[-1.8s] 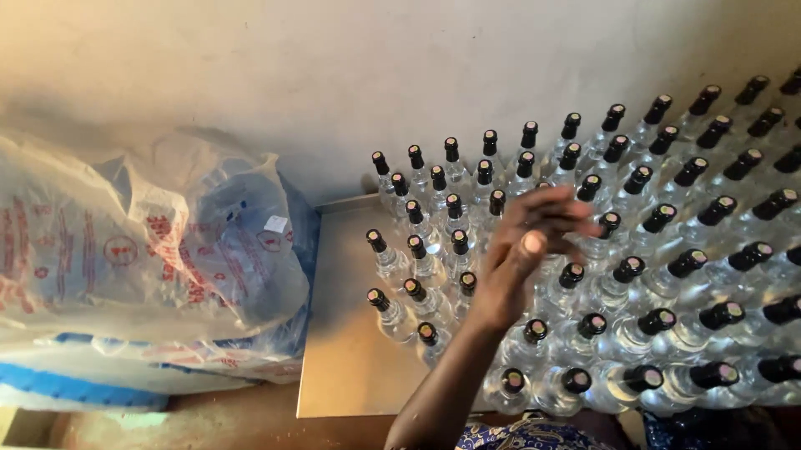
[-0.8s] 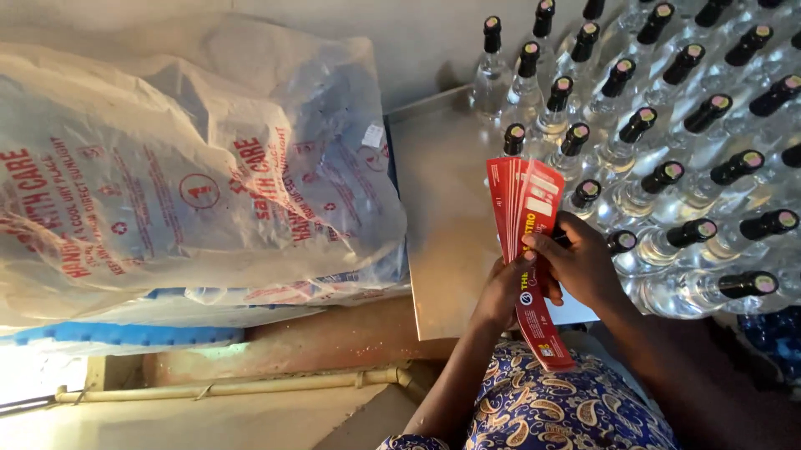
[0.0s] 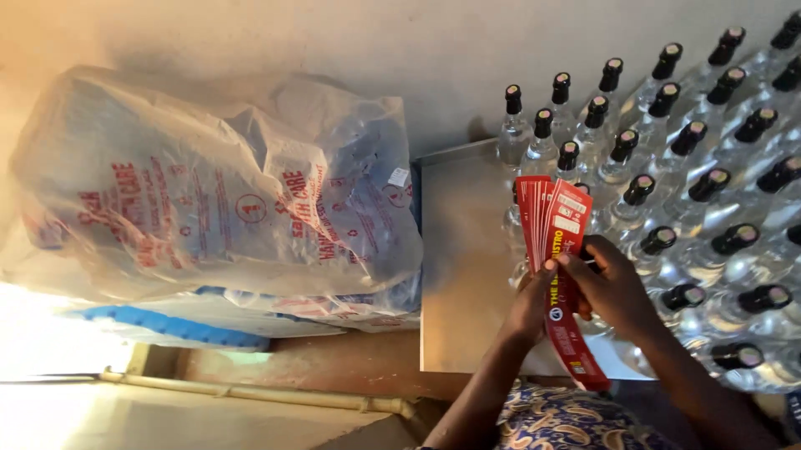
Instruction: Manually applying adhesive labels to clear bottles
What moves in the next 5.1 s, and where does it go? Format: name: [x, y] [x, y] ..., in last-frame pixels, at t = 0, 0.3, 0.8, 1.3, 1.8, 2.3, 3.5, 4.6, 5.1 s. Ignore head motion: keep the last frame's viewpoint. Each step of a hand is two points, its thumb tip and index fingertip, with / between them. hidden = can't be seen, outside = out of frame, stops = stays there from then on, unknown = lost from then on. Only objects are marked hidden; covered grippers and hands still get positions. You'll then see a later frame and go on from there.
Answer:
stack of red labels: [557, 275] [556, 274] [555, 270] [560, 265] [563, 264] [556, 261] [469, 288] [453, 293] [453, 293]
red Bliss Bistro label: hidden hidden hidden hidden hidden hidden [490, 334] [526, 336] [554, 343]
left hand: [549, 266]/[562, 261] [548, 258]/[567, 254] [549, 248]/[565, 260] [557, 256]/[576, 250] [561, 241]/[583, 251] [553, 249]/[560, 253] [476, 289]/[489, 293] [547, 351]/[550, 335] [549, 352]/[549, 338]
right hand: [559, 256]/[554, 255] [560, 250]/[560, 255] [554, 244]/[563, 234] [558, 242]/[568, 228] [568, 239]/[570, 234] [569, 238]/[582, 221] [504, 342]/[501, 333] [569, 342]/[573, 311] [624, 365]/[612, 356]

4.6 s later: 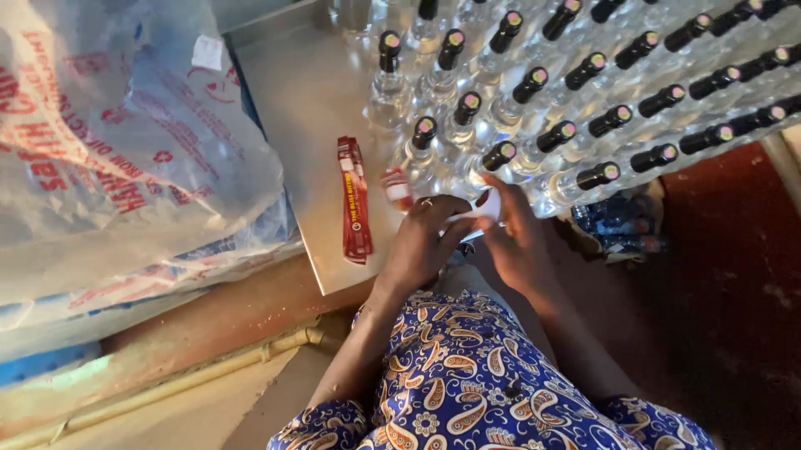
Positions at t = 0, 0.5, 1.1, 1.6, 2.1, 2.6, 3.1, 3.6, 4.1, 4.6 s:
red Bliss Bistro label: [448, 217] [479, 215] [491, 223] [482, 208] [491, 225] [473, 257] [437, 196] [427, 195] [447, 199] [413, 180]
left hand: [471, 225]/[471, 208] [477, 225]/[472, 211] [501, 227]/[497, 214] [475, 221]/[478, 207] [498, 224]/[501, 227] [490, 248]/[494, 256] [432, 162]/[428, 151] [339, 171]/[292, 165] [507, 219]/[506, 205] [493, 232]/[488, 240]
right hand: [492, 208]/[488, 176] [551, 212]/[535, 208] [532, 232]/[516, 207] [584, 214]/[560, 210] [517, 231]/[531, 204] [520, 214]/[509, 207] [484, 288]/[486, 248] [530, 213]/[545, 178] [515, 224]/[513, 190] [537, 267]/[524, 222]

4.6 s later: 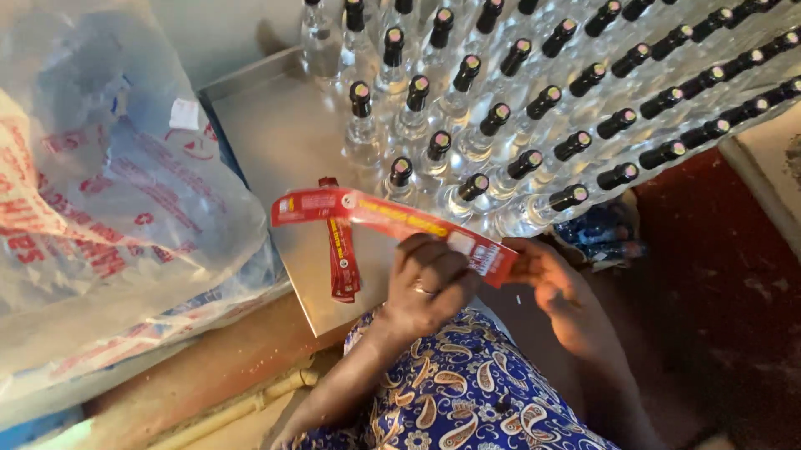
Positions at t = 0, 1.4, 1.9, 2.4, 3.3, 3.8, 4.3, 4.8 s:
red Bliss Bistro label: [394, 219] [432, 253] [386, 266] [396, 261] [399, 268] [398, 269] [391, 268] [383, 269]
clear bottle with black cap: [399, 190] [392, 234] [407, 223] [414, 227] [412, 228] [412, 230] [404, 234] [395, 238]
left hand: [475, 264]/[471, 273] [395, 216]/[380, 226] [423, 271]/[395, 243] [392, 258]/[392, 262] [395, 262]/[392, 265] [393, 262]/[389, 267] [383, 256]/[383, 261] [373, 271]/[375, 272]
right hand: [522, 293]/[505, 250] [486, 247]/[478, 249] [440, 240]/[447, 242] [455, 249]/[457, 254] [447, 248]/[445, 253] [441, 252]/[440, 256] [426, 258]/[423, 260] [424, 241]/[420, 246]

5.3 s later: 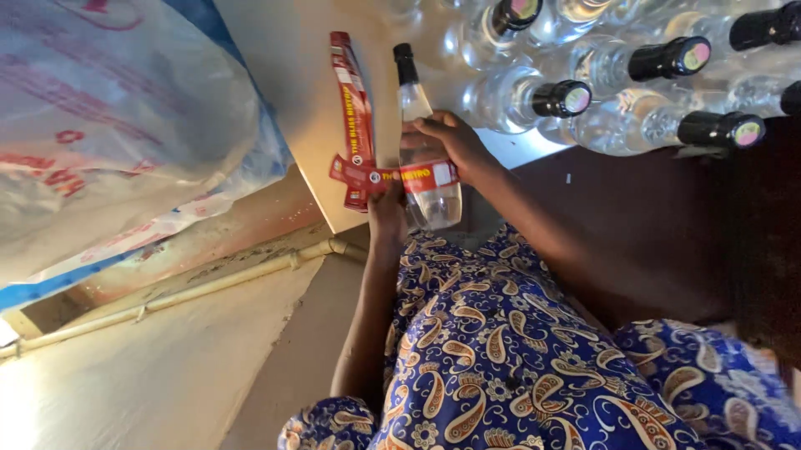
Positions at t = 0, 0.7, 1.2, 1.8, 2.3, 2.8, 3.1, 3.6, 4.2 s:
red Bliss Bistro label: [398, 176] [406, 279] [466, 329] [487, 312] [497, 299] [498, 305] [498, 296] [490, 292] [483, 283]
clear bottle with black cap: [424, 144] [475, 204] [557, 265] [561, 272] [564, 253] [564, 263] [564, 259] [555, 256] [552, 252]
left hand: [394, 179]/[393, 195] [380, 217]/[382, 226] [466, 305]/[462, 302] [475, 304]/[467, 301] [446, 303]/[445, 289] [502, 336]/[516, 323] [515, 320]/[504, 306] [482, 274]/[473, 271] [479, 262]/[455, 240]
right hand: [411, 118]/[415, 113] [515, 138]/[492, 150] [701, 223]/[658, 233] [701, 239]/[663, 247] [712, 237]/[670, 239] [708, 243]/[672, 242] [705, 236]/[671, 239] [690, 238]/[658, 240] [689, 236]/[658, 237]

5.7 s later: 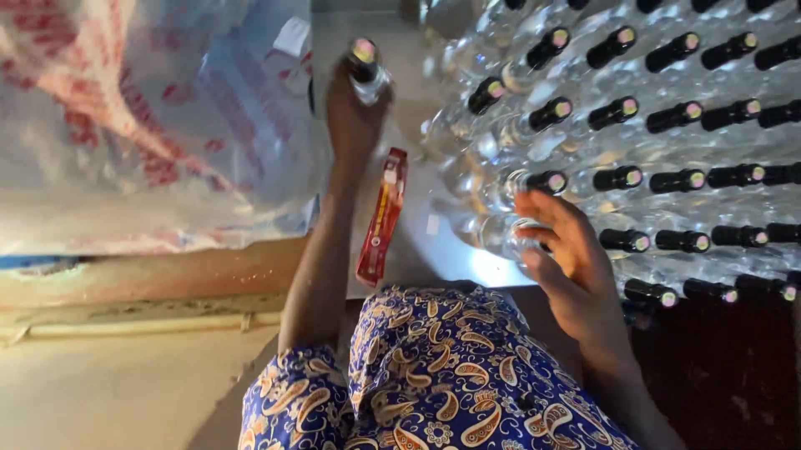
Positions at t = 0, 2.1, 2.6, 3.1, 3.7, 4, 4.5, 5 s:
stack of red labels: [383, 216] [383, 216] [383, 216] [383, 216] [392, 206] [397, 222] [398, 212] [398, 212]
red Bliss Bistro label: hidden hidden hidden hidden [389, 202] [420, 198] [470, 242] [500, 276]
clear bottle with black cap: [367, 82] outside stops
right hand: [529, 254]/[535, 195] outside unknown

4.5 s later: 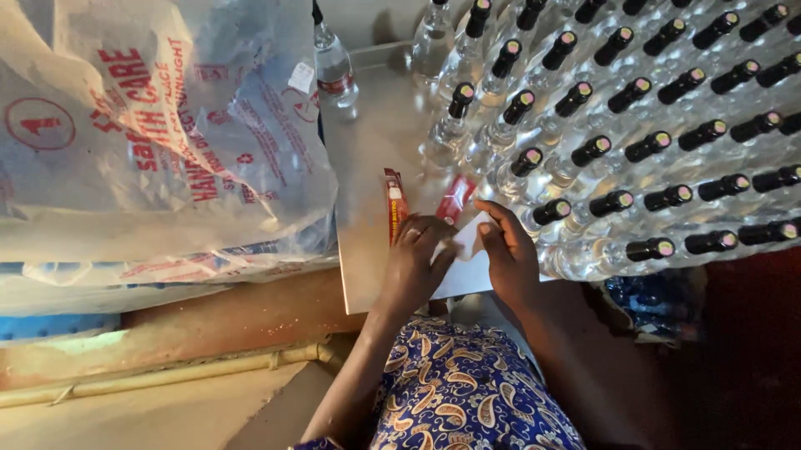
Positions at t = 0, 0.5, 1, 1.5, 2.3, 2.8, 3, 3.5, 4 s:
red Bliss Bistro label: [461, 234] [488, 253] [426, 252] [483, 243] [447, 260] [526, 267] [575, 308] [577, 321] [482, 243]
clear bottle with black cap: [531, 222] [531, 222] [531, 222] [531, 222] [531, 222] [531, 222] [525, 227] [456, 259] [476, 249]
left hand: [462, 250]/[448, 221] [478, 255]/[475, 249] [407, 218]/[403, 216] [394, 222]/[348, 202] [492, 267]/[484, 258] [518, 308]/[508, 255] [536, 252]/[520, 209] [473, 229]/[464, 228] [476, 285]/[478, 233]
right hand: [484, 226]/[479, 204] [588, 265]/[562, 261] [472, 326]/[468, 295] [539, 288]/[566, 256] [612, 304]/[573, 294] [569, 317]/[593, 288] [599, 337]/[595, 323] [607, 316]/[632, 290] [487, 237]/[486, 214]

